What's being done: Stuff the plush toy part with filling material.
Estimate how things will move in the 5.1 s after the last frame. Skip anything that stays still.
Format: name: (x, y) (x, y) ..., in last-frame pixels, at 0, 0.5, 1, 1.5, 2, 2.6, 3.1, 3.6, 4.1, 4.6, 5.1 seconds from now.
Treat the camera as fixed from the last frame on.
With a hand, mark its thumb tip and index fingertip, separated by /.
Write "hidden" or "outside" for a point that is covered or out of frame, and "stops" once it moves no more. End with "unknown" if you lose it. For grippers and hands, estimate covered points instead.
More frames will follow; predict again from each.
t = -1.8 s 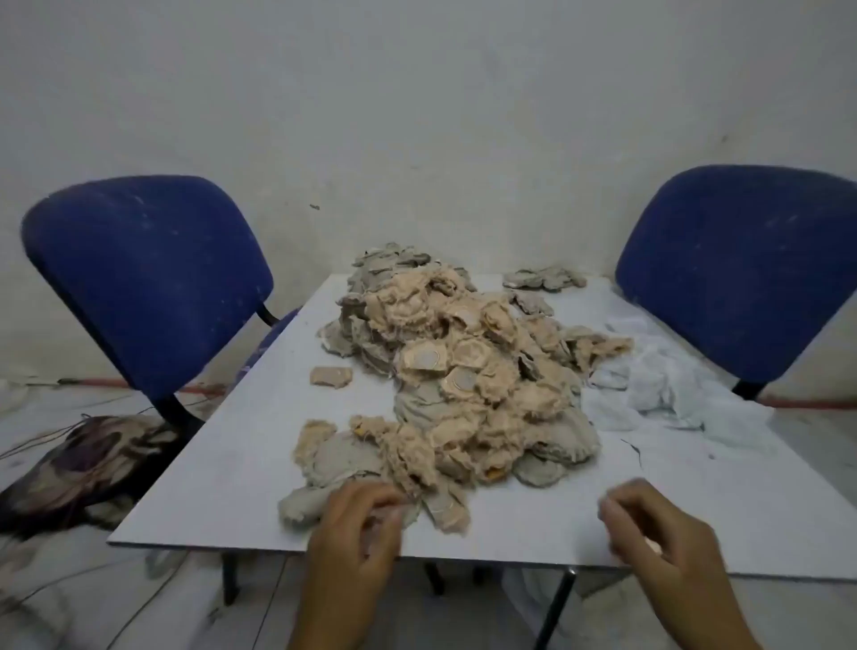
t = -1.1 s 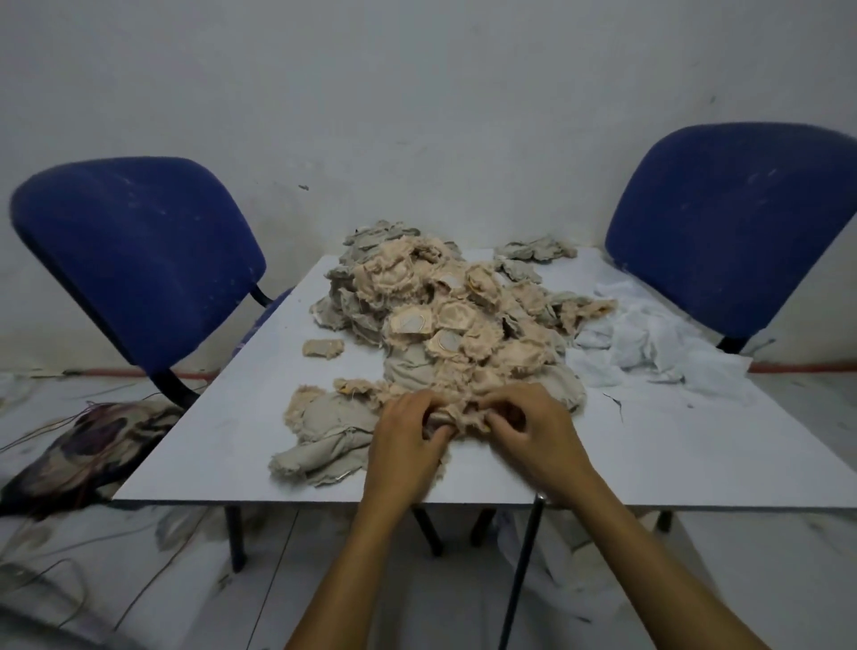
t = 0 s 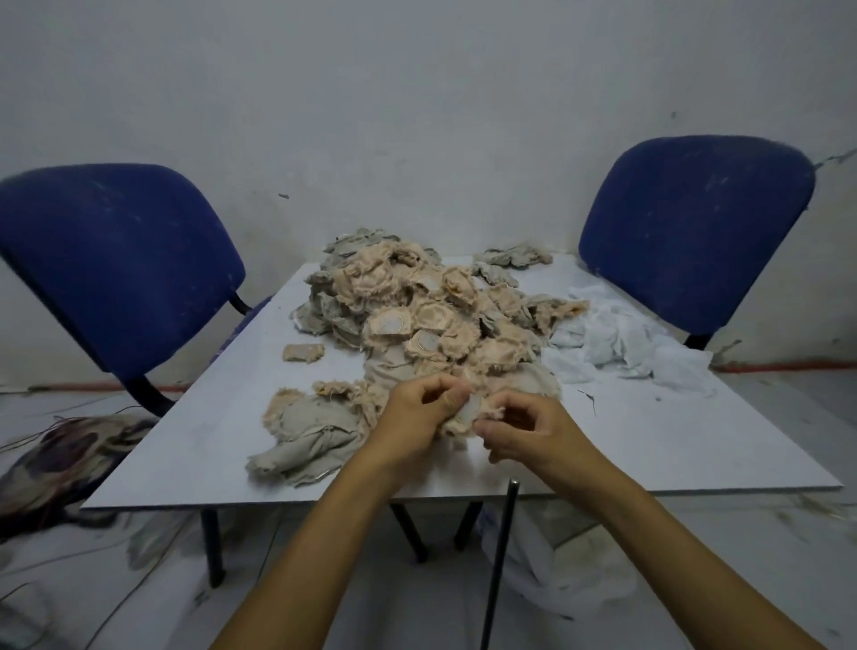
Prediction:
beige plush piece with orange backing: (469, 409) (460, 395) (446, 393) (469, 414) hidden hidden hidden hidden hidden hidden hidden
round fuzzy beige plush piece: hidden hidden hidden hidden hidden (449, 391) (462, 406) (463, 403) (474, 406) stops
left hand: (470, 386)/(476, 394) (456, 396)/(452, 395) (433, 401)/(420, 415) (470, 411)/(469, 398) (441, 400)/(454, 399) (444, 395)/(448, 378) (452, 395)/(437, 334) (456, 394)/(463, 353) (460, 410)/(459, 407) (456, 403)/(471, 386) (476, 411)/(465, 410)
right hand: (471, 427)/(475, 425) (474, 403)/(465, 402) (463, 410)/(482, 413) (479, 412)/(491, 416) (466, 426)/(452, 414) (459, 396)/(448, 386) (464, 398)/(452, 414) (464, 403)/(480, 406) (481, 410)/(487, 404) (477, 407)/(480, 400) (485, 404)/(482, 399)

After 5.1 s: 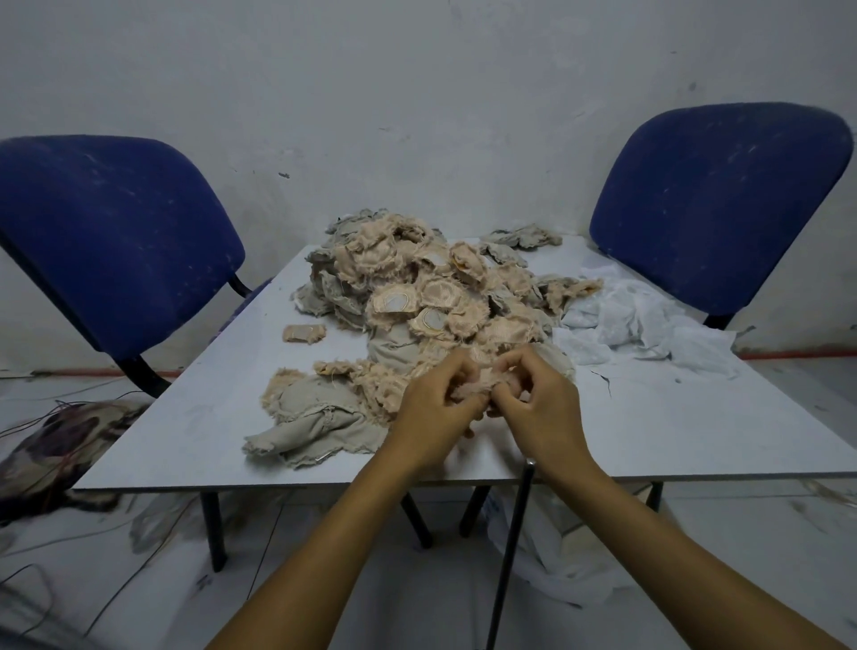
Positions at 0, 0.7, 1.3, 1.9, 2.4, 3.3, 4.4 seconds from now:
round fuzzy beige plush piece: (482, 382) (454, 447) stops
left hand: (487, 390)/(474, 389) (436, 393)/(471, 381) (469, 383)/(467, 378) (453, 368)/(454, 370) (453, 356)/(459, 374) (449, 395)/(437, 393) (451, 377)/(457, 365)
right hand: (496, 384)/(493, 377) (483, 380)/(483, 342) (474, 379)/(474, 379) (461, 390)/(464, 370) (456, 403)/(465, 383) (489, 360)/(478, 378) (470, 377)/(465, 361)

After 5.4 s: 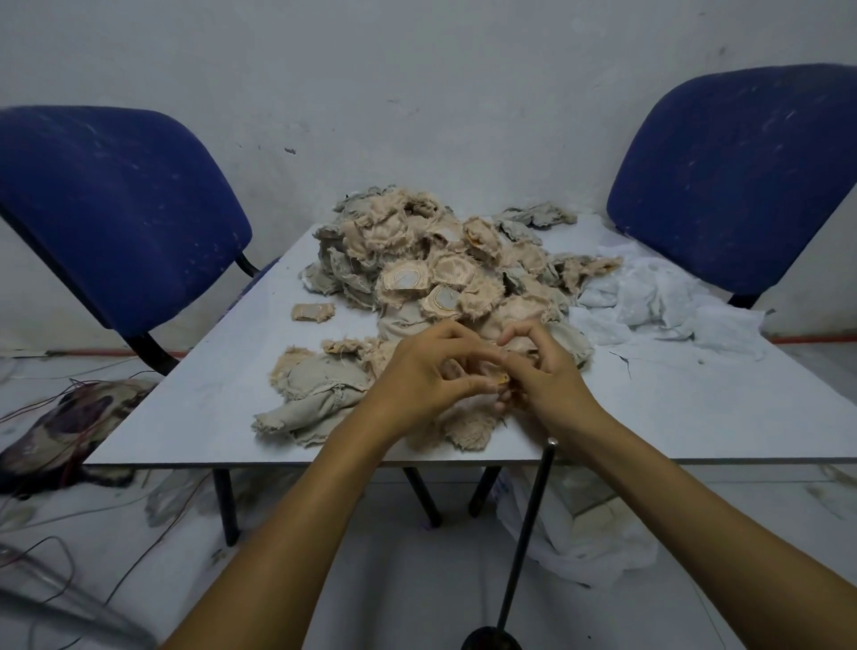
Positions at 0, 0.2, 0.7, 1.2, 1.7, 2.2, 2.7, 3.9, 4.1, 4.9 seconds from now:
beige plush piece with grey and orange patch: (490, 379) (490, 374) (474, 363) (493, 365) (489, 355) (501, 357) (487, 347) (469, 378) (474, 374) (493, 363)
left hand: (497, 383)/(504, 358) (486, 370)/(480, 370) (469, 328)/(471, 348) (493, 379)/(486, 365) (489, 366)/(480, 342) (498, 350)/(493, 350) (477, 346)/(462, 347) (426, 427)/(455, 402) (445, 413)/(445, 399) (477, 363)/(479, 370)
right hand: (498, 356)/(497, 346) (496, 357)/(487, 358) (479, 377)/(475, 371) (489, 370)/(487, 387) (488, 350)/(487, 373) (504, 327)/(495, 367) (481, 350)/(495, 367) (477, 388)/(483, 381) (485, 383)/(497, 378) (507, 381)/(508, 366)

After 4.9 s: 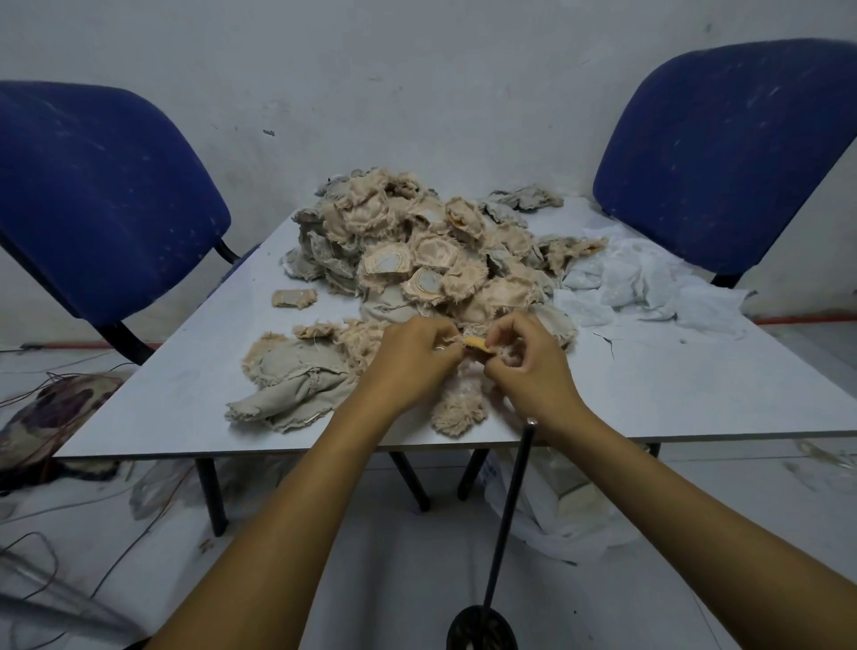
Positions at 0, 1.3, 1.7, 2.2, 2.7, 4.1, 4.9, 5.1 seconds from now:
beige plush piece with grey and orange patch: (475, 346) hidden hidden hidden hidden hidden hidden (458, 570)
beige plush piece with grey patch: hidden (460, 348) (466, 346) (466, 340) (441, 372) (462, 349) (469, 324) (462, 327)
left hand: (460, 347)/(461, 353) (457, 329)/(457, 328) (465, 312)/(456, 350) (469, 348)/(450, 345) (414, 375)/(436, 351) (475, 305)/(477, 343) (470, 332)/(462, 331) (461, 329)/(453, 336)
right hand: (490, 364)/(490, 348) (465, 341)/(468, 318) (459, 356)/(472, 349) (478, 349)/(477, 339) (454, 373)/(445, 367) (471, 346)/(467, 329) (475, 313)/(475, 325) (475, 317)/(474, 340)

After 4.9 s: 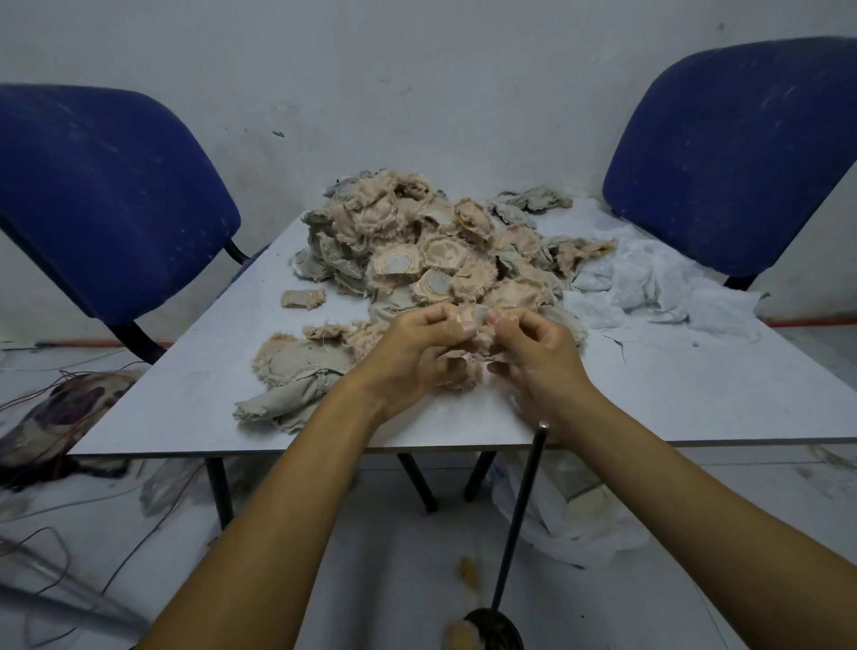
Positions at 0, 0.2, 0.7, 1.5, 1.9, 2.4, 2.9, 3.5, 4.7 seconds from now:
beige plush piece with grey patch: (478, 326) (471, 328) (485, 326) (487, 513) (488, 630) stops
frayed beige plush piece: hidden hidden (462, 375) (467, 371) (475, 363) (533, 371) (550, 425) (529, 443) hidden
left hand: (480, 333)/(471, 333) (471, 330)/(462, 337) (484, 325)/(461, 334) (460, 377)/(463, 356) (463, 349)/(466, 349) (520, 401)/(515, 383) (502, 412)/(507, 414) (526, 477)/(514, 474) (391, 374)/(384, 360)
right hand: (485, 314)/(484, 326) (484, 318)/(483, 341) (487, 325)/(496, 346) (489, 346)/(470, 351) (473, 375)/(472, 359) (545, 374)/(539, 368) (543, 433)/(556, 416) (542, 466)/(542, 450) (524, 395)/(499, 391)

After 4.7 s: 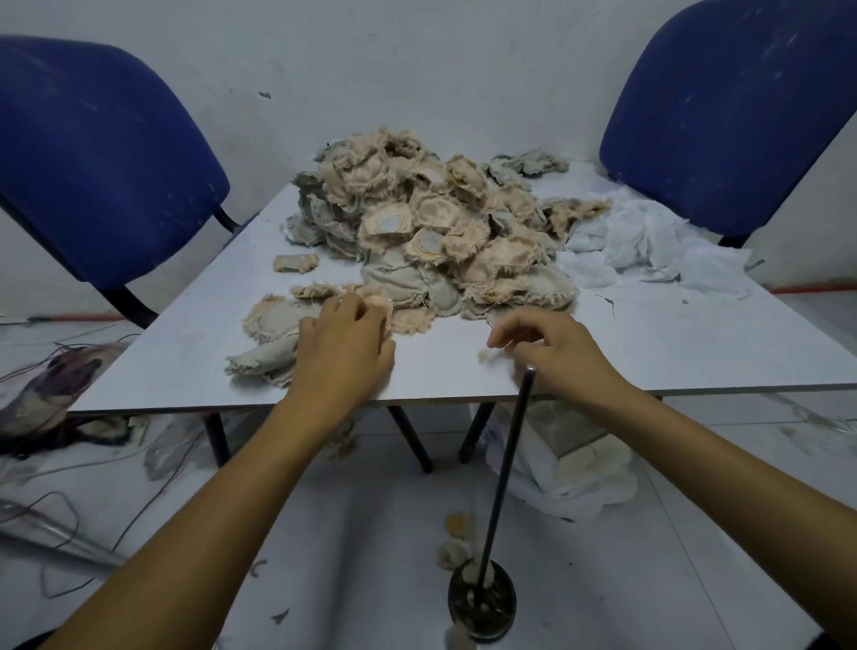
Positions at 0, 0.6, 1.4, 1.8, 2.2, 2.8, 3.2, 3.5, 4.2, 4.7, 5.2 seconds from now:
clump of beige plush fabric: (368, 306) (464, 335) (490, 299) (496, 316) (502, 302) (522, 304) (529, 326) (525, 367) (524, 382) (503, 326) (481, 344)
left hand: (384, 332)/(377, 318) (434, 316)/(449, 298) (468, 289)/(493, 256) (481, 289)/(496, 279) (496, 309)/(498, 281) (518, 292)/(513, 289) (516, 338)/(501, 330) (503, 356)/(487, 363) (500, 403)/(509, 388) (489, 331)/(470, 345) (472, 320)/(479, 304)
right hand: (514, 349)/(490, 344) (484, 323)/(480, 255) (503, 281)/(517, 274) (503, 302)/(512, 291) (512, 316)/(524, 310) (533, 294)/(527, 302) (552, 335)/(543, 332) (544, 370)/(548, 362) (532, 407)/(532, 399) (516, 336)/(534, 330) (530, 349)/(523, 322)

